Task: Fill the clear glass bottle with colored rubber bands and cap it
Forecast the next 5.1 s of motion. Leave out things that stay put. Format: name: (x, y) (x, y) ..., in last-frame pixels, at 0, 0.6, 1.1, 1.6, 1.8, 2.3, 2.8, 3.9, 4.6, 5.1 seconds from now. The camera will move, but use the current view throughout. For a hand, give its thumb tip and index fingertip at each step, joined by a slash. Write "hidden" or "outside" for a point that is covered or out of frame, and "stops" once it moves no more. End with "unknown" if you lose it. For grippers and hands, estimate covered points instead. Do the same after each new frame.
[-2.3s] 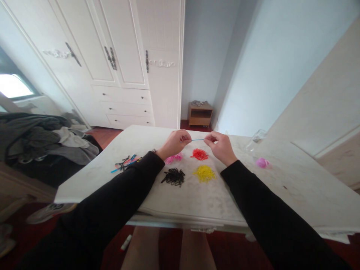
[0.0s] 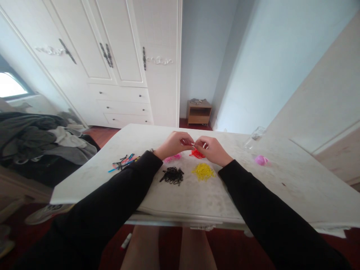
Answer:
black rubber band: (193, 145) (196, 140) (196, 140) (196, 141) (196, 140) (194, 141) (194, 140) (188, 152) hidden hidden
left hand: (194, 148)/(193, 145) (195, 143)/(194, 141) (195, 143)/(193, 144) (197, 142)/(194, 142) (195, 142)/(192, 141) (192, 141)/(190, 138) (189, 140)/(186, 137) (183, 151)/(186, 153) (194, 145)/(193, 145) (195, 146)/(193, 145)
right hand: (196, 146)/(196, 149) (200, 142)/(201, 144) (200, 142)/(200, 145) (200, 142)/(200, 145) (200, 142)/(201, 145) (200, 143)/(201, 146) (204, 143)/(205, 145) (192, 153)/(194, 155) (196, 144)/(196, 145) (199, 142)/(199, 145)

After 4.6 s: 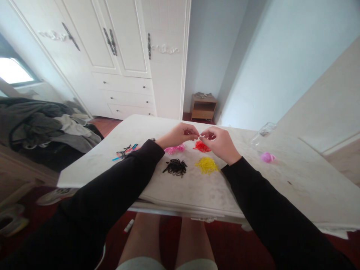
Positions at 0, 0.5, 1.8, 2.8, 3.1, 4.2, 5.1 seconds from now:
red rubber band: (199, 137) (200, 136) (209, 144) hidden hidden hidden hidden
left hand: (198, 138)/(198, 138) (200, 139)/(198, 138) (192, 130)/(190, 131) (139, 137)/(138, 137) (130, 149)/(128, 149) (133, 145)/(135, 140) (138, 153)/(142, 151)
right hand: (201, 137)/(201, 138) (204, 136)/(204, 138) (209, 143)/(213, 146) (210, 140)/(210, 143) stops

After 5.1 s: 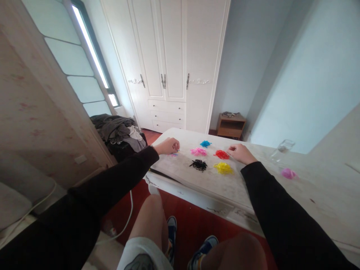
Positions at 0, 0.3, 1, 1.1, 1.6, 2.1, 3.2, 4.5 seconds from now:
yellow rubber band: (178, 150) (178, 148) (217, 142) (218, 142) (217, 145) (220, 144) (216, 155) hidden
left hand: (175, 152)/(177, 151) (176, 149)/(179, 148) (218, 145)/(216, 141) (220, 144)/(216, 141) (218, 146)/(216, 143) (216, 145)/(216, 145) (215, 143)/(215, 144) (215, 142)/(215, 144)
right hand: (227, 151)/(229, 154) (227, 151)/(228, 154) (222, 147)/(221, 145) (222, 147)/(221, 146) (223, 146)/(222, 148) (224, 145)/(224, 147) (216, 155)/(217, 155) (217, 152)/(216, 152)

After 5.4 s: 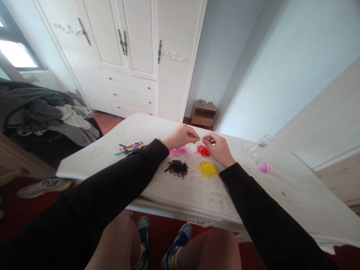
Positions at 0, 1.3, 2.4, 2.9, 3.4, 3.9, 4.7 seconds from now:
left hand: (199, 140)/(200, 141) (198, 139)/(203, 138) (203, 139)/(200, 140) (202, 139)/(200, 140) (203, 139)/(201, 138) (201, 140)/(201, 137) (195, 133)/(194, 134)
right hand: (203, 140)/(203, 141) (204, 139)/(204, 140) (204, 140)/(203, 140) (206, 139)/(206, 139) (206, 140)/(206, 138) (206, 140)/(205, 138) (214, 134)/(216, 135)

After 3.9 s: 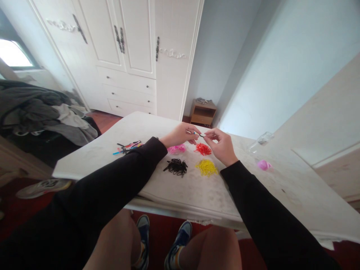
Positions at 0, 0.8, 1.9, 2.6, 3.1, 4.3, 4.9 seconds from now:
black rubber band: (202, 136) (204, 131) (185, 161) hidden hidden hidden hidden
yellow rubber band: hidden hidden hidden (201, 137) (203, 137) (205, 132) (206, 160)
left hand: (201, 138)/(200, 136) (194, 132)/(193, 132) (199, 133)/(196, 132) (205, 141)/(199, 137) (204, 141)/(200, 138) (201, 135)/(196, 134) (203, 134)/(193, 132)
right hand: (205, 138)/(204, 137) (213, 132)/(215, 133) (186, 161)/(186, 160) (203, 138)/(201, 136) (205, 137)/(205, 139) (216, 131)/(215, 133) (206, 161)/(207, 163)

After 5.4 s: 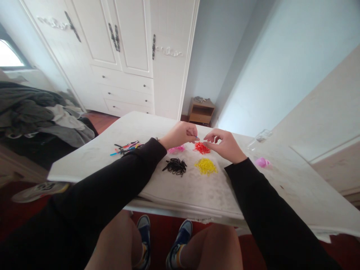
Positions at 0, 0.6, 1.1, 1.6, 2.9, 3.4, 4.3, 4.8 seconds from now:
blue rubber band: (199, 140) (201, 137) (202, 136) (202, 128) hidden hidden hidden hidden
left hand: (200, 141)/(195, 139) (201, 142)/(198, 139) (200, 139)/(199, 141) (191, 130)/(191, 132) (180, 124)/(179, 128) (166, 112)/(163, 113) (102, 153)/(106, 148) (114, 149)/(118, 146)
right hand: (203, 142)/(205, 142) (204, 137)/(206, 141) (205, 136)/(207, 140) (216, 128)/(216, 131) (210, 134)/(210, 137) (207, 136)/(209, 140) (207, 139)/(207, 142) (206, 140)/(208, 144)

